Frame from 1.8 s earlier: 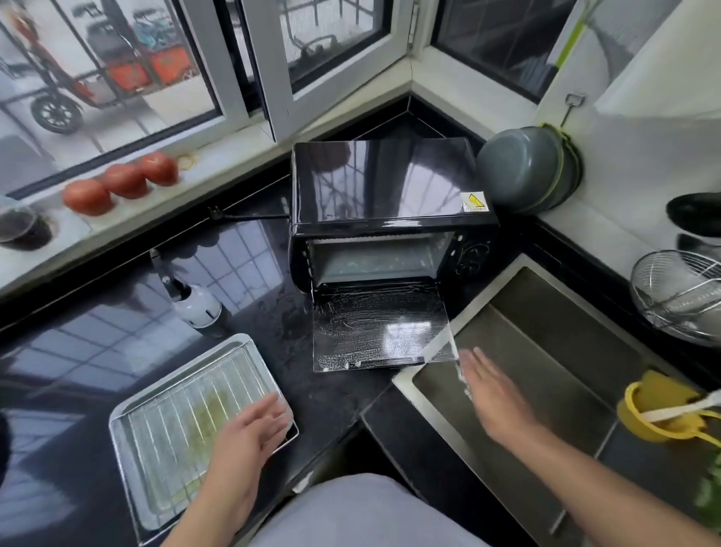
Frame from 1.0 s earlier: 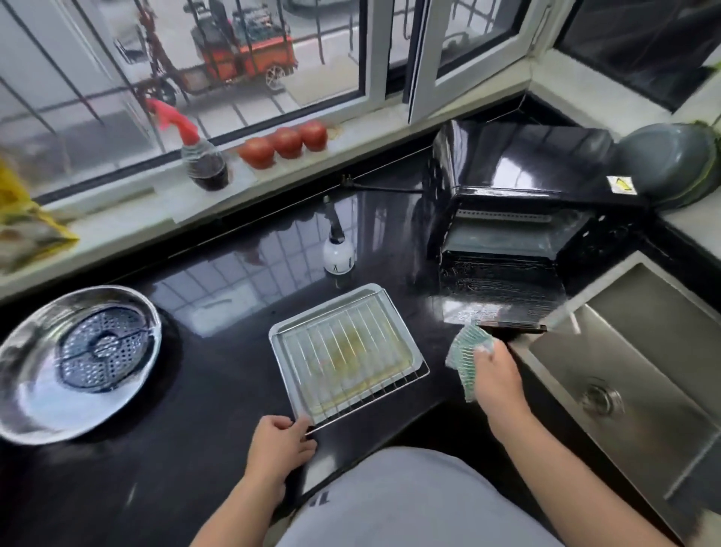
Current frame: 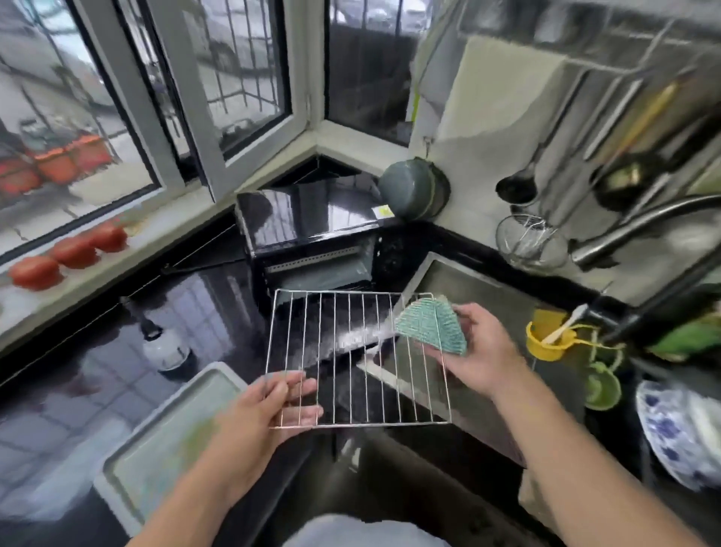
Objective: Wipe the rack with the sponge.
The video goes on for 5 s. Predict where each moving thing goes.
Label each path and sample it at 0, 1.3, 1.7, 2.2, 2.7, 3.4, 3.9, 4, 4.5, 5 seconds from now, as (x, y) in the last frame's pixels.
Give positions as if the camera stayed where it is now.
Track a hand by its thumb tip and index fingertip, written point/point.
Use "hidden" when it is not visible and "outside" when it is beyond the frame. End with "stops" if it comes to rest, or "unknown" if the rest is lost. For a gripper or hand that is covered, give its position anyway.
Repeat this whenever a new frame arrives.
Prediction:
metal wire oven rack: (357, 356) (450, 302) (433, 288) (460, 303) (442, 281) (462, 275) (461, 282) (457, 280) (455, 279) (466, 273)
green striped sponge cloth: (431, 325) (514, 289) (483, 316) (523, 299) (494, 313) (501, 303) (492, 305) (473, 305) (494, 299) (483, 306)
left hand: (283, 386)/(302, 379) (401, 286)/(410, 286) (389, 284)/(400, 278) (413, 287)/(423, 283) (401, 283)/(412, 274) (434, 298)/(441, 283) (433, 302)/(439, 291) (433, 300)/(437, 287) (430, 302)/(437, 292) (444, 303)/(452, 294)
right hand: (451, 312)/(433, 309) (510, 268)/(508, 282) (483, 290)/(478, 301) (520, 283)/(516, 294) (489, 303)/(486, 304) (509, 287)/(505, 292) (493, 295)/(488, 300) (474, 292)/(470, 297) (490, 306)/(487, 295) (476, 301)/(471, 297)

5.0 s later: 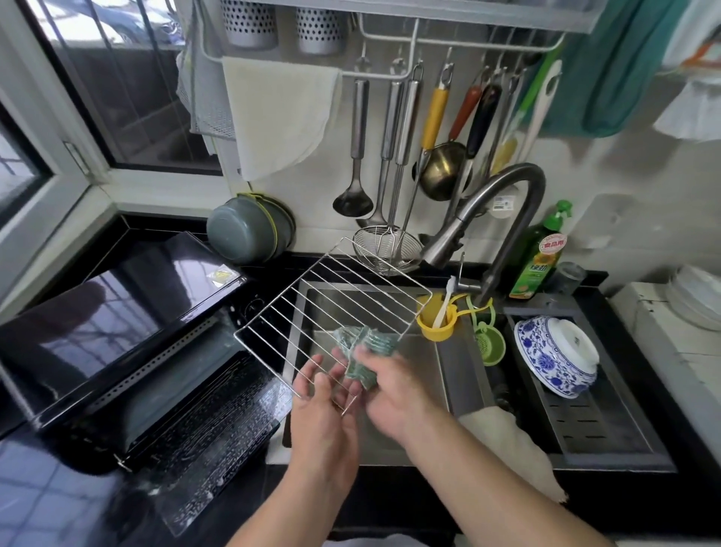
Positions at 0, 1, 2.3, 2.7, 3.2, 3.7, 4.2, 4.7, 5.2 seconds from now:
metal wire oven rack: (336, 319) (339, 376) (326, 367) (315, 359) (301, 327) (308, 317) (299, 318) (356, 372) (348, 360)
green striped sponge cloth: (365, 352) (379, 368) (387, 382) (383, 363) (384, 319) (375, 334) (352, 370) (422, 327) (384, 340)
left hand: (324, 374)/(329, 356) (274, 333)/(302, 336) (264, 329)/(291, 330) (242, 335)/(272, 330) (244, 338)/(263, 327) (252, 337)/(272, 322) (250, 346)/(270, 329) (289, 338)/(271, 313) (289, 363)/(308, 379)
right hand: (356, 350)/(350, 346) (373, 368)/(365, 360) (364, 377)/(370, 381) (380, 370)/(372, 353) (376, 316)/(379, 309) (369, 315)/(367, 324) (344, 365)/(344, 360) (412, 332)/(409, 328) (376, 340)/(372, 331)

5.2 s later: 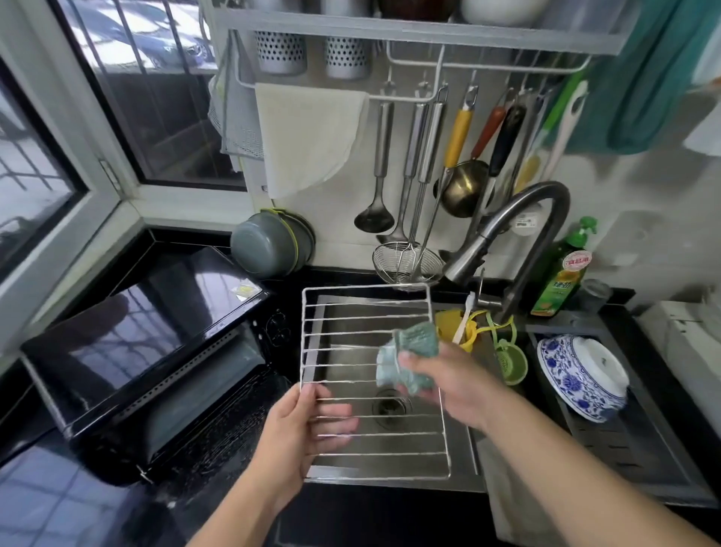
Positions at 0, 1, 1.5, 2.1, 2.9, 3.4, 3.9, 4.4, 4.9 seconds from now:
metal wire oven rack: (371, 378) (364, 381) (353, 371) (381, 375) (372, 374) (383, 383) (370, 372) (378, 376) (367, 354)
green striped sponge cloth: (407, 359) (406, 404) (402, 413) (416, 352) (395, 340) (360, 344) (413, 346) (380, 348) (367, 359)
left hand: (312, 380)/(330, 397) (299, 381)/(321, 398) (294, 375)/(315, 389) (320, 372)/(339, 391) (318, 373)/(340, 392) (328, 376)/(347, 398) (309, 365)/(330, 383) (328, 373)/(354, 377) (316, 356)/(349, 357)
right hand: (399, 358)/(395, 349) (397, 408)/(391, 403) (390, 415)/(383, 408) (403, 345)/(403, 344) (375, 373)/(388, 318) (366, 379)/(358, 335) (409, 372)/(406, 336) (363, 389)/(361, 337) (355, 416)/(359, 353)

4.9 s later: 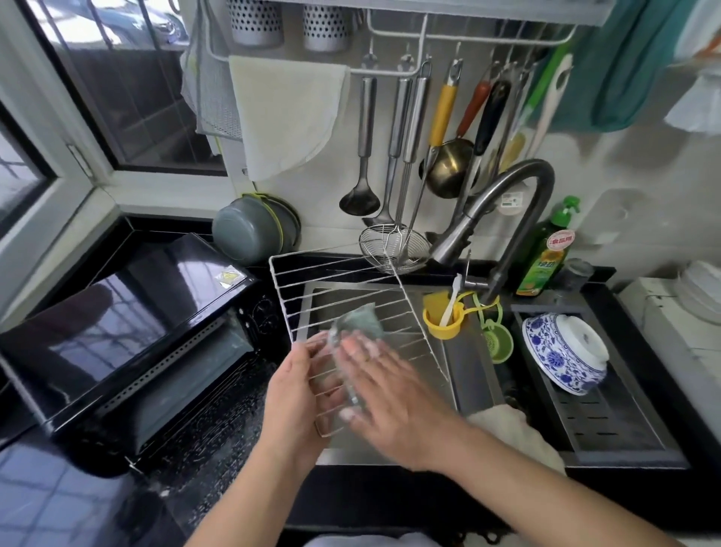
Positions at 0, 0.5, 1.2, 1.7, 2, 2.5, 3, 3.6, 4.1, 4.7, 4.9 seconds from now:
metal wire oven rack: (355, 336) (335, 327) (322, 324) (316, 294) (317, 291) (337, 318) (352, 343) (348, 380) (351, 394) (329, 349) (350, 357)
green striped sponge cloth: (355, 341) (410, 336) (395, 335) (374, 348) (363, 360) (407, 324) (396, 349) (402, 352) (394, 320) (374, 416) (411, 350)
left hand: (303, 340)/(337, 340) (290, 344)/(315, 334) (319, 369)/(316, 349) (324, 340)/(316, 324) (323, 336)/(315, 320) (339, 363)/(336, 344) (304, 371)/(316, 355) (307, 373)/(322, 349) (308, 330)/(329, 304) (249, 365)/(262, 363) (263, 358)/(281, 359)
right hand: (345, 398)/(347, 335) (432, 364)/(405, 318) (396, 332)/(395, 325) (362, 338)/(365, 329) (346, 375)/(348, 347) (404, 320)/(407, 318) (387, 342)/(383, 338) (393, 349)/(396, 340) (387, 321)/(383, 308) (370, 412)/(369, 403) (403, 341)/(405, 337)

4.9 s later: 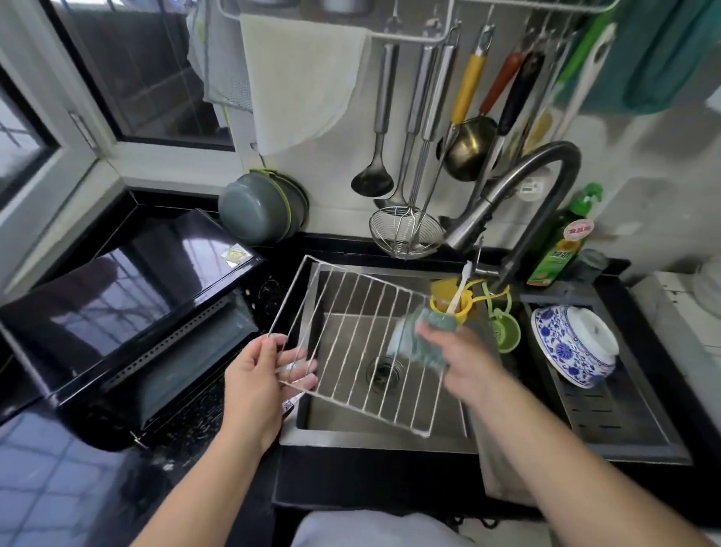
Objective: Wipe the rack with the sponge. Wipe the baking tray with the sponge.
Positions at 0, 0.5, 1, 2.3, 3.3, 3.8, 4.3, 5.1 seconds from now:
metal wire oven rack: (358, 342) (352, 315) (379, 308) (350, 359) (360, 361) (315, 335) (310, 316) (234, 400)
green striped sponge cloth: (421, 337) (421, 340) (409, 345) (311, 352) (339, 290) (366, 334) (354, 359) (413, 352)
left hand: (270, 340)/(288, 341) (334, 355)/(348, 350) (321, 364)/(307, 343) (296, 340)/(331, 317) (282, 338)/(311, 315) (246, 341)/(270, 314) (262, 341)/(276, 320) (207, 380)/(220, 356)
right hand: (414, 328)/(415, 323) (458, 311)/(417, 324) (405, 338)/(406, 332) (327, 367)/(310, 323) (370, 308)/(343, 283) (383, 339)/(357, 327) (372, 372)/(345, 359) (421, 339)/(419, 334)

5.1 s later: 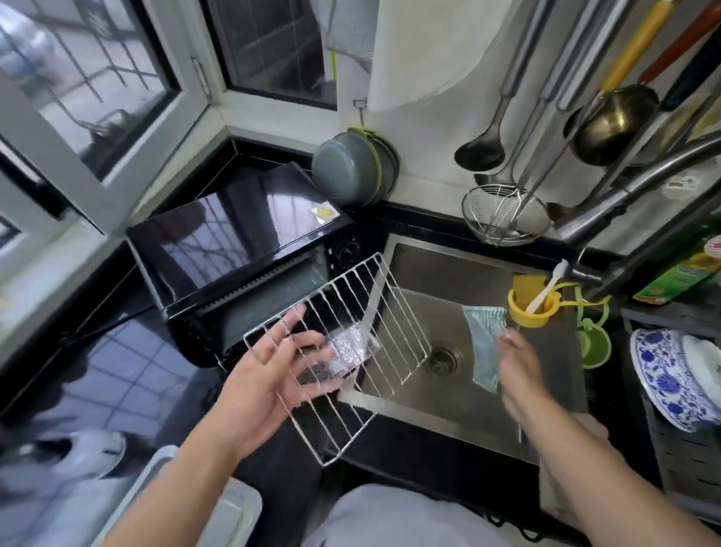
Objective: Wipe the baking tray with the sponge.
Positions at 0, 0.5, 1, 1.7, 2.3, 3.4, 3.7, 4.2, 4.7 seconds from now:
metal wire oven rack: (340, 352) (300, 368) (312, 361) stops
green striped sponge cloth: (486, 344) (465, 358) (431, 365) (420, 425) (562, 386) (583, 327) (570, 329) (581, 325) (589, 319)
grey baking tray: (191, 508) (191, 508) (191, 508) outside outside (587, 278) (610, 304) (645, 333) (637, 289)
left hand: (292, 327)/(304, 307) (252, 409)/(298, 409) (240, 488)/(240, 433) outside (339, 450)/(341, 443) (427, 325)/(434, 326) (425, 330)/(426, 329) (431, 339)/(433, 333) (461, 311)/(476, 298)
right hand: (499, 333)/(496, 328) (477, 349)/(464, 357) (443, 354)/(440, 366) (432, 406)/(433, 417) (576, 370)/(558, 367) (595, 301)/(581, 273) (580, 302)/(564, 279) (594, 304)/(572, 277) (603, 298)/(578, 271)

